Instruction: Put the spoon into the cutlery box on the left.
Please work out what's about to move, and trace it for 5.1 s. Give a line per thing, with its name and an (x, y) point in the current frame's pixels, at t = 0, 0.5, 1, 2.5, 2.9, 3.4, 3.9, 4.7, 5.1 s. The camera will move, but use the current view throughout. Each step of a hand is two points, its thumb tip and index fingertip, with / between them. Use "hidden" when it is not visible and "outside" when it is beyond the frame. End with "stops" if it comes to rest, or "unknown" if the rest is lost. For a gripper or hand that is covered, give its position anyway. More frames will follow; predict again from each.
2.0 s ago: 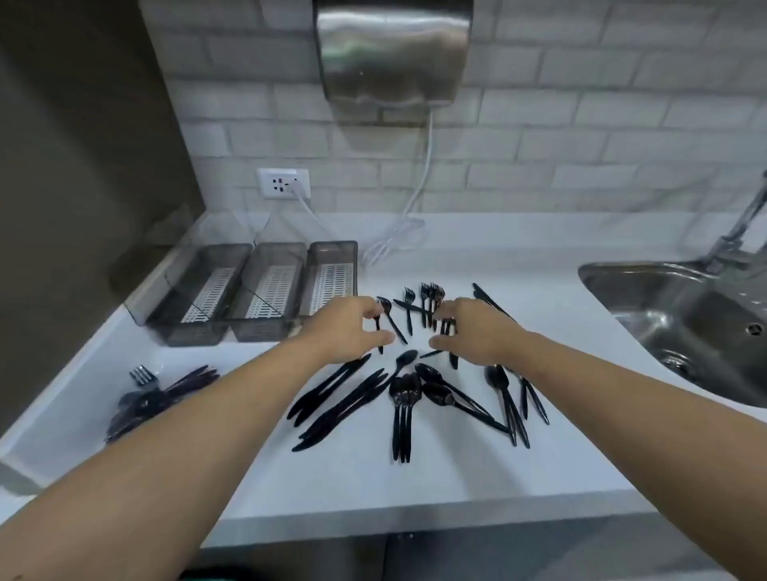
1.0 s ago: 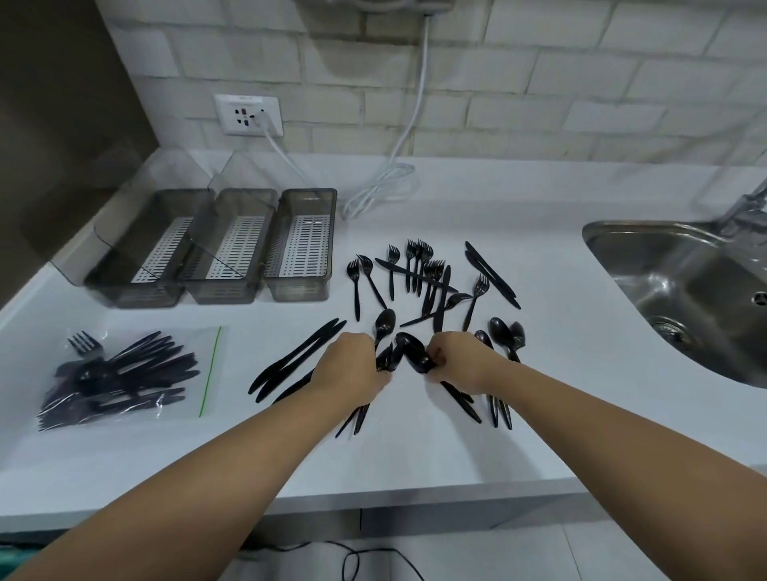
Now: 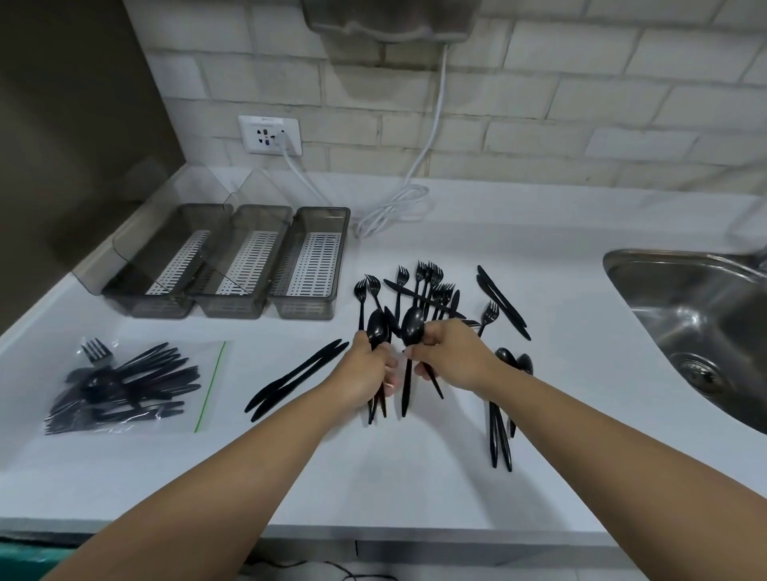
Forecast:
bunch of black plastic spoons: (379, 353) (373, 346) (339, 343) (338, 340) (215, 292) (54, 179) (102, 226) (129, 233) (156, 248)
left hand: (384, 343)/(385, 348) (367, 331)/(379, 330) (337, 334)/(346, 346) (346, 343)/(346, 320) (222, 297)/(227, 287) (66, 195)/(31, 163) (94, 255)/(59, 201) (128, 260)/(135, 252) (159, 250)/(161, 247)
right hand: (411, 351)/(414, 357) (379, 339)/(387, 358) (381, 352)/(407, 359) (371, 349)/(345, 355) (249, 292)/(249, 286) (149, 228)/(176, 197) (160, 219)/(184, 191) (163, 211)/(181, 188) (180, 214)/(196, 187)

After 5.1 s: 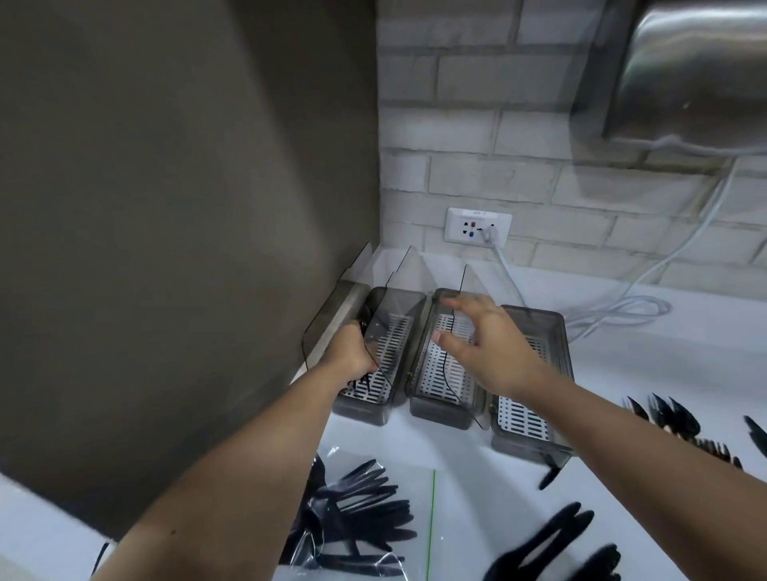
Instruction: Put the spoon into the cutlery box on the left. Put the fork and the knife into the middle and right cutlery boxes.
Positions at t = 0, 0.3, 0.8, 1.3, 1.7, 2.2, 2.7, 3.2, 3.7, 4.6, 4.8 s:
bunch of black plastic spoons: (364, 341) (378, 345) (384, 366) stops
bunch of black plastic forks: (674, 419) (674, 419) (674, 419) (674, 419) (674, 419) (674, 419) (674, 419) (660, 430) (658, 452) (649, 433) (660, 433)
black plastic knife: (682, 460) (682, 460) (682, 460) (682, 460) (682, 460) (682, 460) (682, 460) (659, 428) hidden hidden hidden
left hand: (370, 345)/(365, 338) (381, 348)/(364, 324) (384, 358)/(378, 347) (362, 357)/(349, 349) (549, 384)/(519, 338) (743, 534)/(666, 465) (706, 473)/(616, 451) (707, 461)/(635, 434) (689, 474)/(671, 462) (690, 462)/(665, 453) (707, 475)/(692, 459)
right hand: (433, 332)/(440, 297) (437, 332)/(446, 300) (438, 341)/(447, 308) (449, 370)/(460, 329) (611, 454)/(612, 393) outside (738, 500)/outside (703, 470)/(722, 464) (697, 488)/(710, 475) (697, 454)/(699, 444) (708, 453)/(717, 446)

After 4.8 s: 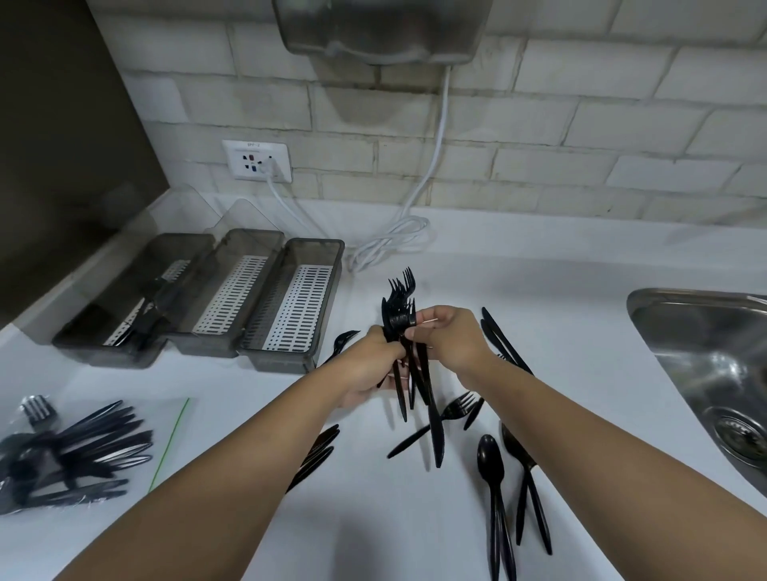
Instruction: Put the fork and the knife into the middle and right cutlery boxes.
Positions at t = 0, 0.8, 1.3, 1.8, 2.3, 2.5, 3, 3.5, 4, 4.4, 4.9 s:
bunch of black plastic forks: (400, 329) (366, 326) (352, 321) (326, 305) (275, 303) (247, 309) (214, 288) (251, 288) (243, 283) (238, 267) (220, 257)
black plastic knife: (430, 401) (421, 400) (407, 361) (313, 371) (242, 361) (199, 359) (179, 314) (221, 343) (228, 319) (230, 266) (300, 251)
black plastic knife: hidden hidden hidden hidden hidden hidden hidden hidden (228, 262) (224, 253) (287, 254)
left hand: (405, 352)/(410, 344) (371, 345)/(377, 348) (362, 337)/(364, 342) (338, 314)/(357, 312) (269, 319)/(284, 327) (225, 326)/(248, 323) (195, 312)/(192, 320) (230, 322)/(234, 318) (239, 315)/(244, 292) (229, 302)/(233, 288) (213, 289)/(214, 290)
right hand: (409, 335)/(411, 328) (373, 334)/(383, 328) (382, 291)/(394, 287) (327, 343)/(327, 317) (261, 311)/(264, 342) (232, 321)/(228, 340) (198, 293)/(203, 306) (213, 305)/(230, 316) (225, 278)/(224, 289) (235, 245)/(228, 254) (301, 235)/(297, 242)

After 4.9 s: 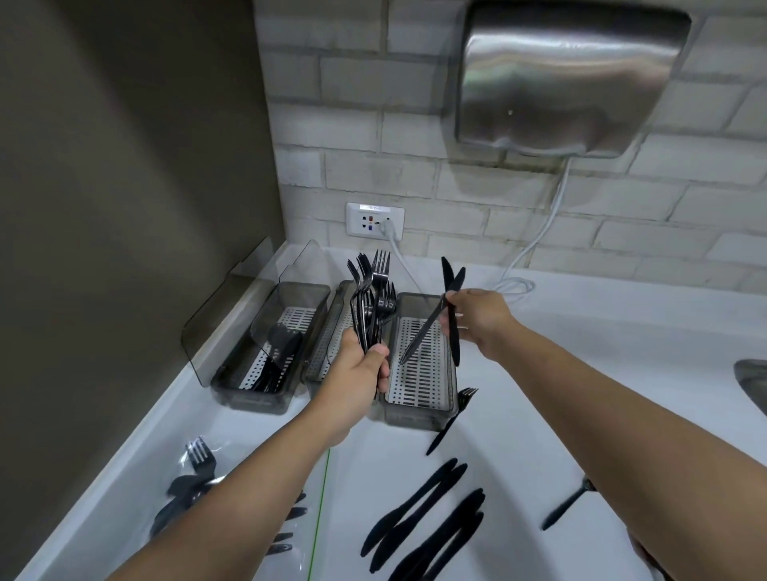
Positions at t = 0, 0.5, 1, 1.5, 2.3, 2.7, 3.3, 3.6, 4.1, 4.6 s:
bunch of black plastic forks: (370, 314) (368, 314) (386, 323) (394, 347) (397, 353) (396, 348) (404, 350) (407, 350) (344, 330) (323, 334)
black plastic knife: (452, 314) (416, 363) (409, 378) stops
black plastic knife: (434, 315) (405, 367) hidden hidden hidden hidden hidden hidden (398, 376) (398, 376)
left hand: (380, 347)/(380, 348) (375, 343)/(379, 345) (392, 355)/(397, 354) (393, 369)/(409, 363) (394, 377)/(411, 377) (391, 376)/(403, 384) (399, 378)/(411, 379) (403, 383)/(417, 383) (344, 362)/(350, 372) (317, 370)/(324, 380)
right hand: (448, 297)/(445, 305) (416, 345)/(420, 344) (397, 302)/(390, 310) (410, 331)/(402, 326) (409, 353)/(405, 348) (426, 338)/(416, 335) (416, 340)/(408, 338) (424, 337)/(419, 332) (376, 320)/(375, 313) (328, 313)/(329, 301)

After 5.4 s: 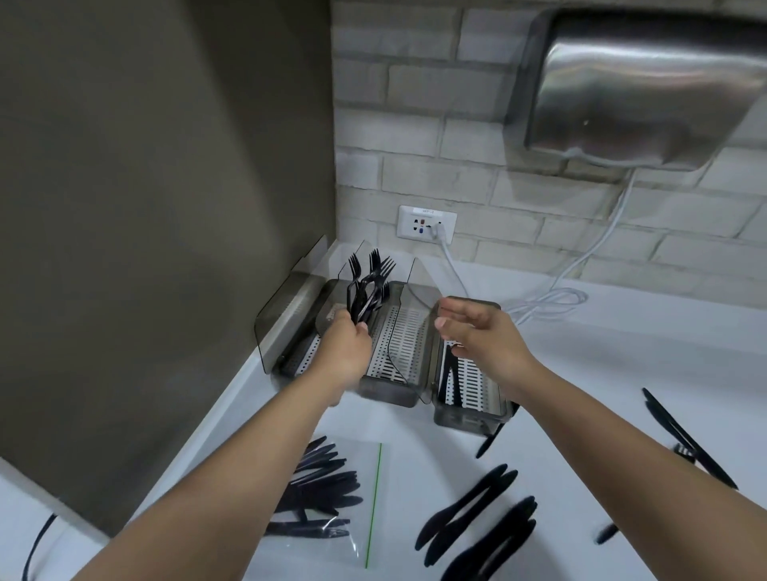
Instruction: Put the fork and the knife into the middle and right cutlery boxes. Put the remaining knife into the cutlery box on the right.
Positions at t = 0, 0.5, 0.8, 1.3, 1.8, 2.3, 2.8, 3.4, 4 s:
bunch of black plastic forks: (363, 295) (389, 318) (399, 348) (393, 346) stops
bunch of black plastic knives: (479, 529) (479, 529) (479, 529) (479, 529) (479, 529) (484, 537) (491, 539) (495, 536) (514, 463)
left hand: (359, 322)/(359, 327) (381, 348)/(394, 353) (419, 358)/(422, 359) (379, 335)/(392, 320) (489, 460)/(464, 414) outside/(466, 496) (485, 562)/(480, 553) (477, 548)/(465, 543) (515, 505)/(488, 426)
right hand: (436, 320)/(436, 299) (470, 331)/(468, 317) (491, 346)/(488, 330) (494, 366)/(489, 347) (540, 554)/(507, 473) (515, 555)/(480, 471) (517, 531)/(498, 511) (520, 542)/(511, 527) (557, 486)/(570, 496)

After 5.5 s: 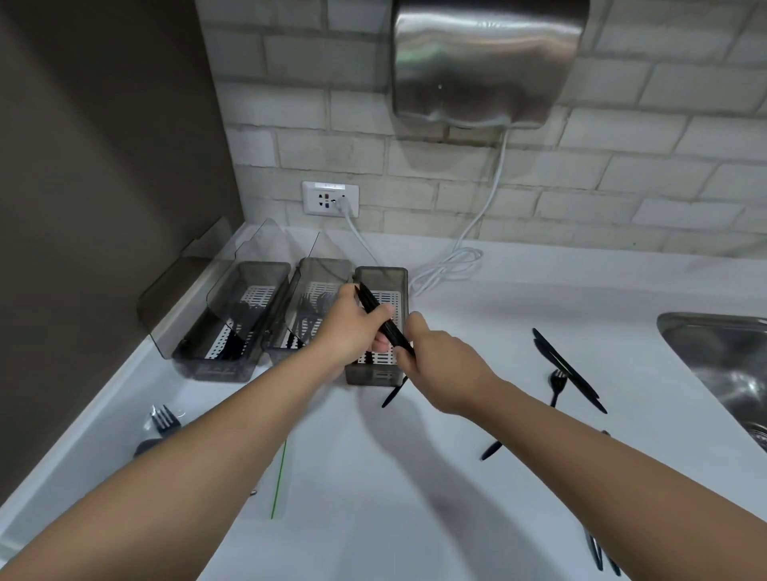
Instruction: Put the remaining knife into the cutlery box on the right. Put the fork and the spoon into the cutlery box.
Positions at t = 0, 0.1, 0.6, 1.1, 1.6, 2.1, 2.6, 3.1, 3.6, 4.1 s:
bunch of black plastic knives: (388, 326) (383, 316) (381, 288) (368, 330) (384, 337) stops
black plastic fork: (394, 392) (394, 392) (394, 392) (394, 392) (394, 392) (394, 392) (431, 413) (463, 373) (494, 403) (505, 387)
black plastic fork: (494, 449) (494, 449) (494, 449) (494, 449) (494, 449) (494, 449) (524, 429) (525, 413) (504, 396) (516, 386)
left hand: (391, 301)/(371, 300) (388, 293)/(369, 288) (369, 284)/(362, 268) (354, 286)/(353, 269) (406, 302)/(402, 280) (464, 373)/(458, 344) (428, 374)/(435, 357) (447, 374)/(448, 381) (484, 366)/(485, 372) (508, 369)/(507, 379)
right hand: (398, 344)/(411, 342) (393, 335)/(406, 332) (392, 307)/(399, 293) (378, 328)/(381, 319) (433, 312)/(441, 298) (521, 387)/(525, 364) (534, 418)/(509, 396) (527, 396)/(514, 400) (504, 382)/(503, 374) (558, 376)/(565, 363)

